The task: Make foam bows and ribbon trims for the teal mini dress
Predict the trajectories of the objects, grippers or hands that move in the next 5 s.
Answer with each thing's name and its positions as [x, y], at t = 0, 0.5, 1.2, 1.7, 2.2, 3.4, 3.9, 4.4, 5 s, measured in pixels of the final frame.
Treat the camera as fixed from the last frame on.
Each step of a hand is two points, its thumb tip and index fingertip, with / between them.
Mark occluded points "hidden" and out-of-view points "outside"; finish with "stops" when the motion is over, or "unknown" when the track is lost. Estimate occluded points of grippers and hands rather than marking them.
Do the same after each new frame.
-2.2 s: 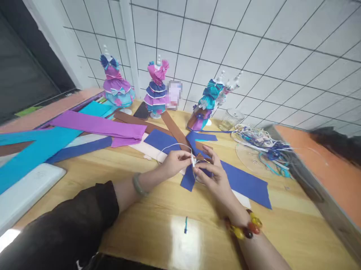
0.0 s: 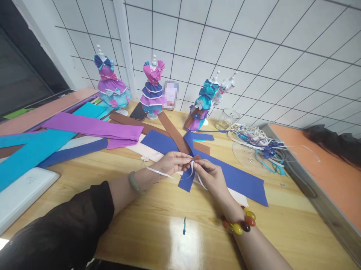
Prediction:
thin white ribbon strip: [178, 178] [175, 178] [175, 179] [174, 180] [175, 182] [171, 187] [171, 187] [171, 184] [170, 188]
left hand: [191, 161]/[193, 161] [190, 161]/[194, 162] [190, 161]/[192, 164] [191, 164]/[191, 167] [191, 165]/[190, 169] [191, 164]/[194, 163] [192, 163]/[194, 164] [194, 164]/[194, 167] [188, 163]/[191, 164]
right hand: [194, 166]/[190, 164] [195, 165]/[191, 164] [195, 166]/[193, 165] [195, 167]/[195, 166] [194, 168]/[193, 167] [195, 165]/[195, 165] [196, 166]/[195, 164] [197, 164]/[196, 156] [195, 169]/[190, 162]

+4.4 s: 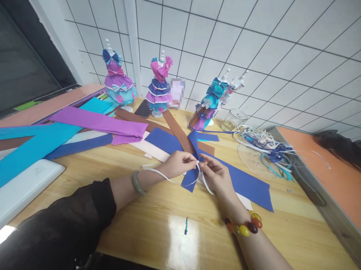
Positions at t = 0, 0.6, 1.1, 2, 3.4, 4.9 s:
thin white ribbon strip: [174, 183] [173, 187] [171, 161] [170, 168] [168, 175] [169, 181]
small navy blue bow: [201, 159] [198, 159] [197, 155] [197, 156] [200, 163] [203, 167]
coil of thin metal wire: hidden hidden hidden [204, 176] [206, 184] [205, 191]
left hand: [199, 164]/[198, 167] [192, 163]/[195, 164] [194, 158]/[194, 159] [194, 155]/[193, 156] [198, 164]/[195, 163] [202, 166]/[198, 168]
right hand: [201, 164]/[201, 156] [200, 169]/[195, 162] [200, 170]/[194, 168] [204, 168]/[198, 167] [211, 173]/[207, 172] [210, 173]/[208, 177]

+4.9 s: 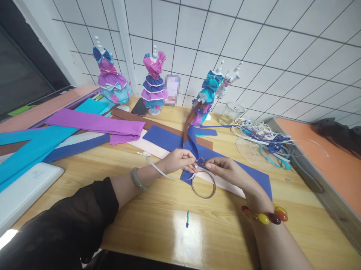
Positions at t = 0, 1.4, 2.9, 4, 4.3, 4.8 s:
thin white ribbon strip: [168, 177] [164, 179] [169, 177] [158, 171] stops
small navy blue bow: [201, 161] [197, 155] [191, 141] [200, 156] [201, 157] [199, 159]
coil of thin metal wire: [204, 184] [201, 181] [225, 190] [214, 216] stops
left hand: [199, 160]/[196, 163] [199, 162]/[198, 156] [193, 151]/[192, 143] [199, 165]/[200, 156] [200, 165]/[201, 160] [196, 164]/[198, 160]
right hand: [208, 167]/[206, 171] [201, 161]/[202, 149] [214, 179]/[208, 173] [203, 158]/[202, 159] [202, 160]/[204, 161] [202, 160]/[201, 154]

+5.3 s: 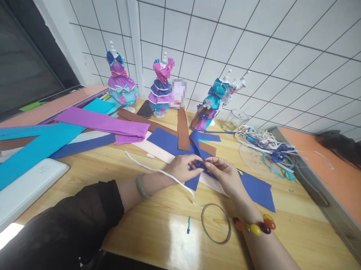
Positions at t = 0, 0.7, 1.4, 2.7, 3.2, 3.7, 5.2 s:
left hand: [203, 170]/[203, 163] [202, 170]/[203, 161] [201, 164]/[199, 154] [203, 166]/[200, 158] [201, 163]/[199, 158] [200, 161]/[199, 155] [201, 163]/[198, 162]

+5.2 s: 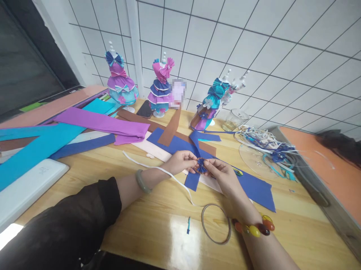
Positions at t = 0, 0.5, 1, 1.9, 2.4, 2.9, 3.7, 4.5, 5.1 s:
left hand: [201, 163]/[198, 162] [203, 163]/[200, 162] [203, 164]/[200, 163] [200, 161]/[196, 159] [200, 160]/[196, 157] [199, 160]/[196, 157] [202, 166]/[202, 158] [201, 164]/[200, 156] [200, 163]/[198, 152]
right hand: [205, 162]/[203, 165] [204, 164]/[201, 166] [204, 164]/[202, 165] [203, 166]/[202, 166] [202, 168]/[203, 159] [206, 164]/[205, 157] [205, 163]/[204, 155] [204, 165]/[203, 156] [202, 165]/[201, 157]

